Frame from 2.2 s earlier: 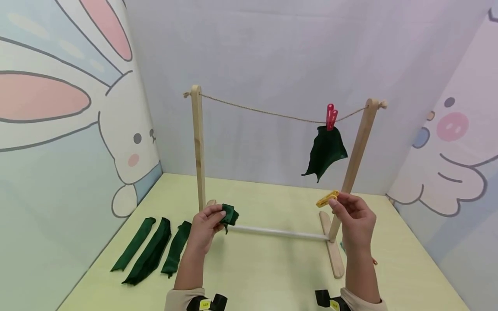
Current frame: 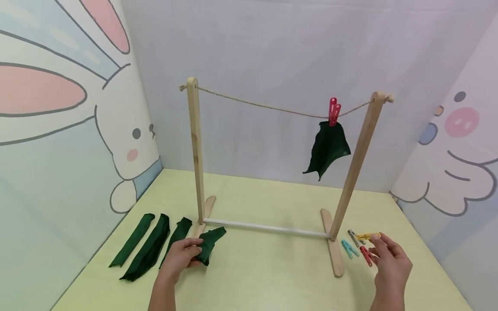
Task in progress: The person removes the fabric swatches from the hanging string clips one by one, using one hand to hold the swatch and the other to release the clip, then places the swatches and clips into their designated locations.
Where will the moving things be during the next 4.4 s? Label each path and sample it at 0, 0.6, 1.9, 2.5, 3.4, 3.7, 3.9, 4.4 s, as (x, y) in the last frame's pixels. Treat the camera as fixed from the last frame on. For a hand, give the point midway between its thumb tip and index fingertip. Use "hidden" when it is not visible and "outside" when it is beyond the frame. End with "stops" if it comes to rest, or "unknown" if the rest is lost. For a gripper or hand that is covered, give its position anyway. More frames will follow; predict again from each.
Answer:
green fabric swatch: (209, 242) (218, 244) (211, 251) stops
yellow clothespin: (368, 236) (362, 246) (356, 258) (351, 255) stops
left hand: (199, 249) (211, 245) (195, 274) (191, 274) (192, 266) (198, 254) (205, 248) (221, 237)
right hand: (379, 235) (377, 247) (365, 261) (361, 266) (361, 261) (366, 252) (366, 248) (361, 228)

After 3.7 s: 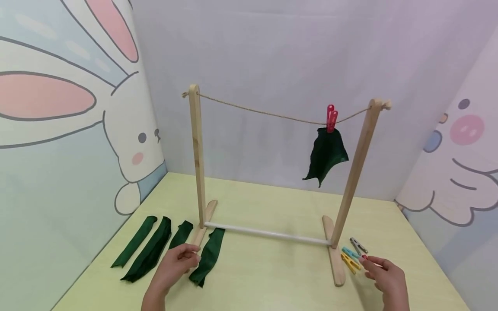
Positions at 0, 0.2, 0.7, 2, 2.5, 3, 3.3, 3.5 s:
left hand: (197, 257) (203, 251) (219, 240) (265, 213) (280, 204) (292, 194) (299, 189) (305, 186)
right hand: (367, 261) (367, 257) (361, 235) (359, 200) (363, 184) (358, 171) (355, 162) (351, 158)

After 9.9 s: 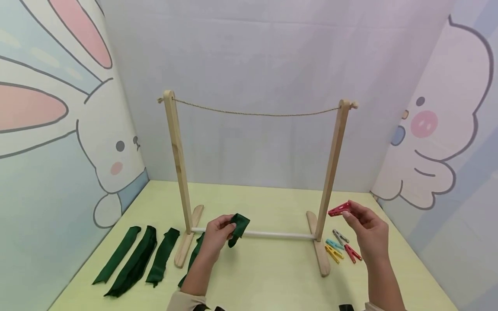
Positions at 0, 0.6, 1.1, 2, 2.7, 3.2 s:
dark green fabric swatch: (239, 228) (232, 234) (225, 245) (225, 256) stops
red clothespin: (339, 209) (339, 229) (342, 238) (353, 257) (355, 264) (355, 267)
left hand: (236, 224) (228, 233) (221, 251) (216, 273) (212, 276) (212, 280)
right hand: (350, 210) (350, 227) (352, 239) (362, 257) (364, 268) (366, 275)

